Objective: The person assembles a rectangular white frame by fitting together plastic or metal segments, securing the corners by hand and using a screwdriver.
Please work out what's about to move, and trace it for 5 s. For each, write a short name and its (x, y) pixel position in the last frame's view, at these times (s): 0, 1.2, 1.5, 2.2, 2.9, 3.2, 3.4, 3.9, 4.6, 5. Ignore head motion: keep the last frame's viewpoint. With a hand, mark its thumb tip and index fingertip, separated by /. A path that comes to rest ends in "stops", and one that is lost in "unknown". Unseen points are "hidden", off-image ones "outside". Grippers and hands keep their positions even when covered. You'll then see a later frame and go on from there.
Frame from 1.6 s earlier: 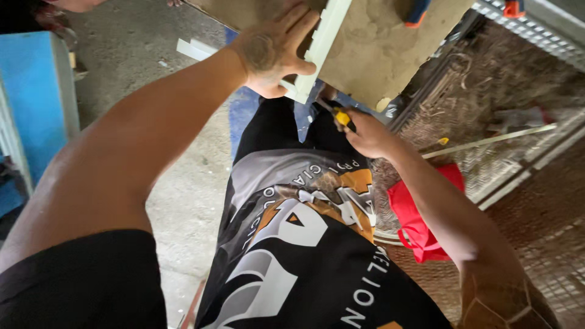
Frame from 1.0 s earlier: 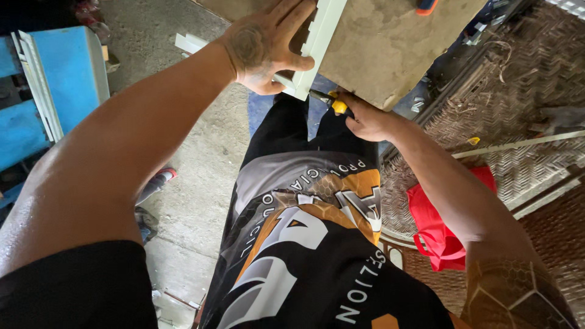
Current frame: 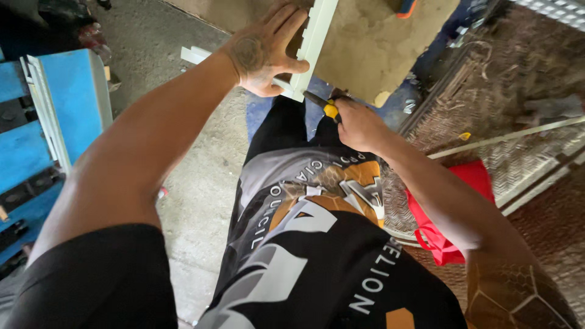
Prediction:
yellow-handled pliers: (330, 110) (299, 160) stops
wooden block: hidden (287, 52) (282, 48) (282, 48) (278, 51) (279, 24) (264, 20) outside (127, 7) (127, 7)
white L-shaped frame section: (315, 41) (330, 28) (327, 21) (337, 40) (344, 18) outside outside (378, 11) (362, 22) (364, 22)
long white notched strip: hidden outside outside outside outside outside outside outside outside (195, 3)
left hand: (277, 91)/(304, 69) (281, 88)/(295, 28) (268, 102)/(275, 68) (266, 89)/(273, 85) (284, 77)/(275, 48) (303, 50)/outside (291, 53)/outside (194, 8)/outside (264, 31)/(238, 27) (263, 27)/(249, 36)
right hand: (342, 124)/(340, 106) (309, 90)/(331, 86) (304, 92)/(321, 90) (316, 88)/(323, 89) (313, 89)/(326, 90) (318, 99)/(330, 101) (314, 99)/(334, 92) (294, 113)/(286, 100) (286, 99)/(285, 88) (285, 97)/(283, 86)

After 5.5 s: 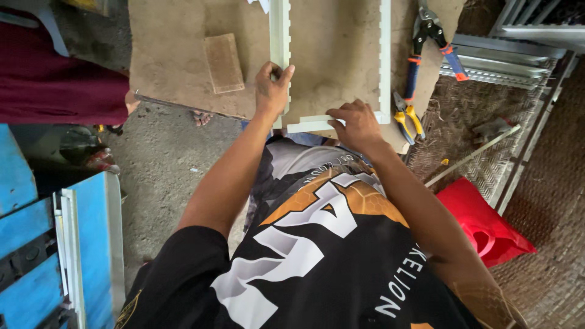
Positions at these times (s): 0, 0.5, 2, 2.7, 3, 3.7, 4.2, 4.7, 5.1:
yellow-handled pliers: (407, 117) (407, 117) (407, 117) (407, 117) (407, 117) (407, 117) (407, 117) (407, 117) (412, 81)
wooden block: (224, 63) (224, 63) (224, 63) (263, 33) (356, 58) (327, 69) (323, 74) (313, 76) (291, 57)
white L-shaped frame section: (385, 55) (385, 57) (402, 47) (448, 43) (440, 22) (405, 35) (401, 39) (391, 34) (365, 17)
long white notched strip: (280, 48) (287, 50) (303, 39) (343, 17) (324, 17) (312, 27) (315, 26) (311, 13) outside
left hand: (292, 67)/(281, 78) (302, 69)/(290, 81) (306, 116)/(313, 105) (335, 124)/(338, 110) (324, 117)/(327, 103) (301, 110)/(307, 101) (300, 108)/(305, 98) (290, 108)/(309, 83) (291, 98)/(303, 108)
right hand: (331, 123)/(328, 114) (331, 122)/(328, 114) (326, 112)/(325, 89) (236, 55)/outside (336, 50)/(349, 22) (317, 77)/(331, 37) (314, 86)/(327, 46) (345, 84)/(346, 52) (378, 109)/(400, 88)

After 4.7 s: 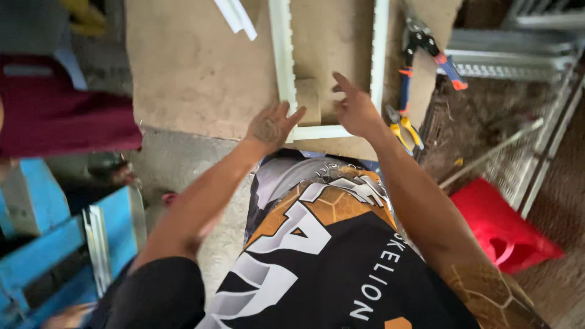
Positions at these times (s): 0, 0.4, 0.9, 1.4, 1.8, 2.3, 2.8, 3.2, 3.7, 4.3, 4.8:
yellow-handled pliers: (402, 129) (385, 109) (403, 142) (404, 102) (405, 56) outside (394, 150) (350, 161) (353, 155) (361, 149) (370, 146)
wooden block: (307, 101) (286, 84) (296, 92) (390, 82) outside (280, 103) (290, 113) (295, 119) hidden hidden hidden
white L-shaped frame section: (379, 55) (353, 41) (359, 34) (476, 16) outside (237, 19) (238, 26) (247, 38) (235, 39) (240, 48) (234, 39)
long white notched strip: (283, 55) (253, 34) (235, 19) outside (184, 77) (171, 146) (210, 114) (218, 125) (216, 129) (178, 145) (230, 126)
blue and orange tin snips: (422, 53) (422, 53) (422, 53) (393, 8) outside outside (305, 7) (305, 7) (305, 7) (305, 7) hidden
left hand: (287, 132)/(304, 107) (289, 122)/(301, 130) (283, 137)/(310, 145) (383, 112)/(429, 83) (346, 14)/outside (318, 155)/(333, 126) (313, 135)/(331, 123) (319, 134)/(339, 122) (313, 127)/(330, 107) (319, 123)/(331, 104) (315, 123)/(334, 101)
right hand: (338, 106)/(337, 75) (375, 126)/(395, 104) (391, 149)/(403, 146) (368, 104)/(388, 93) (352, 93)/(368, 73) outside (378, 131)/(383, 128) (338, 155)/(343, 153) (328, 151)/(333, 149) (323, 152)/(334, 142) (353, 161)/(355, 144)

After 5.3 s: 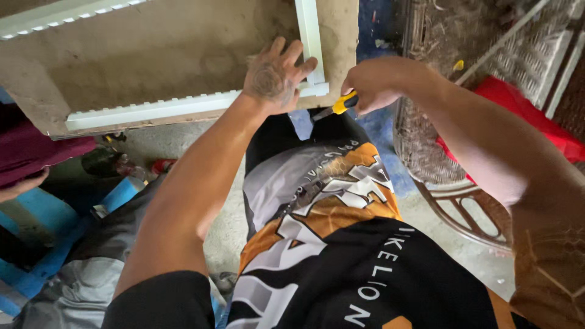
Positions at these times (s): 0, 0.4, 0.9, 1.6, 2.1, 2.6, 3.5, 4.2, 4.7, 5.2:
yellow-handled pliers: (340, 106) (342, 99) (337, 75) (351, 82) (317, 97) (316, 99) (380, 102) (384, 106) (386, 82) (340, 85)
wooden block: (256, 66) (255, 67) (251, 66) hidden hidden hidden (286, 78) (87, 90) hidden hidden
white L-shaped frame section: (91, 7) (131, 5) (137, 6) (145, 6) (149, 22) (157, 14) (192, 14) outside (205, 0) (179, 8)
long white notched strip: (187, 106) (193, 108) (191, 112) (190, 115) (177, 139) (170, 137) (239, 150) (121, 203) (165, 148) (192, 125)
left hand: (294, 93)/(312, 63) (292, 95)/(309, 66) (292, 95)/(306, 63) (288, 92)/(305, 61) (293, 85)/(304, 54) (292, 87)/(304, 58) (297, 114)/(306, 73) (85, 159)/outside (333, 72)/(339, 43) (303, 77)/(313, 51)
right hand: (361, 111)/(344, 91) (361, 106)/(343, 88) (359, 84)/(346, 66) (348, 105)/(350, 96) (317, 118)/(324, 101) (314, 119)/(322, 98) (369, 123)/(372, 118) (375, 124)/(378, 116) (369, 98)/(374, 93) (330, 99)/(337, 93)

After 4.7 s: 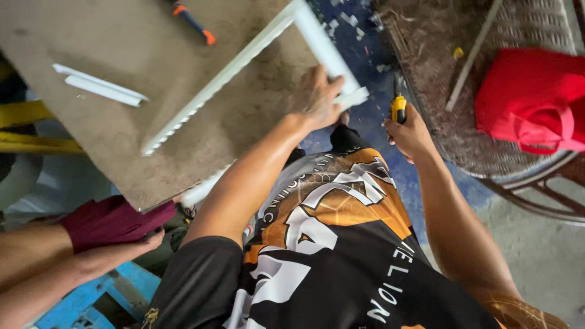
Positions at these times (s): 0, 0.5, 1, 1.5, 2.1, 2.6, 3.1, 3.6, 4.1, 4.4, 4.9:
yellow-handled pliers: (399, 105) (356, 115) (345, 122) (379, 123) (357, 112) (368, 115) (364, 120) (364, 119) (361, 119) (364, 121) (370, 133)
white L-shaped frame section: (233, 69) (216, 78) (218, 81) (210, 77) (203, 79) (311, 78) (314, 83) (313, 83) (313, 80) (316, 84) (314, 85)
long white notched strip: (208, 185) (229, 164) (223, 173) (230, 157) (234, 152) (227, 145) (224, 144) (224, 146) (223, 144) (223, 146) (215, 156)
left hand: (344, 104)/(345, 79) (320, 113)/(324, 90) (319, 113)/(323, 89) (316, 119)/(322, 95) (313, 120)/(321, 96) (310, 125)/(319, 103) (310, 124)/(320, 106) (310, 129)/(320, 106) (310, 127)/(319, 105) (310, 129)/(321, 106) (308, 142)/(319, 117)
right hand: (385, 121)/(390, 117) (348, 128)/(355, 121) (340, 141)/(348, 127) (380, 132)/(385, 112) (381, 111)/(370, 99) (393, 120)/(379, 108) (385, 127)/(372, 112) (381, 128)/(371, 111) (382, 124)/(371, 112) (383, 127)/(371, 115) (378, 140)/(368, 128)

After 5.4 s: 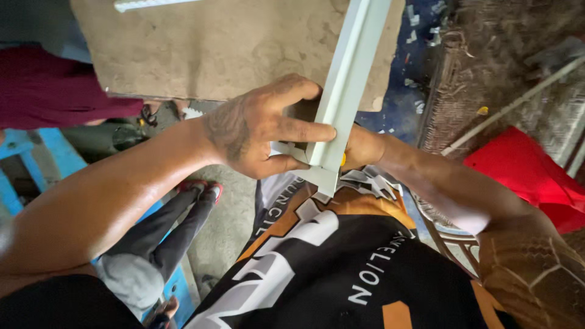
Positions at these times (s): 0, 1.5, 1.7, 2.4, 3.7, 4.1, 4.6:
yellow-handled pliers: (343, 160) (347, 114) (350, 113) (347, 114) (346, 120) (368, 111) outside
wooden block: (306, 110) (268, 81) (267, 81) (265, 82) (265, 83) (265, 78) (274, 68)
white L-shaped frame section: (352, 73) (317, 57) (316, 57) (313, 54) (313, 56) outside outside
long white notched strip: (288, 151) (193, 102) (195, 103) (197, 105) (198, 105) (189, 96) (181, 78)
left hand: (303, 171)/(337, 141) (298, 105)/(315, 89) (300, 104)/(314, 89) (294, 106)/(311, 87) (294, 107)/(311, 90) (296, 101)/(313, 85) (303, 94)/(315, 80)
right hand: (322, 136)/(306, 148) (361, 128)/(360, 111) (353, 126)/(358, 108) (354, 127)/(357, 112) (356, 132)/(352, 113) (372, 124)/(373, 108) outside

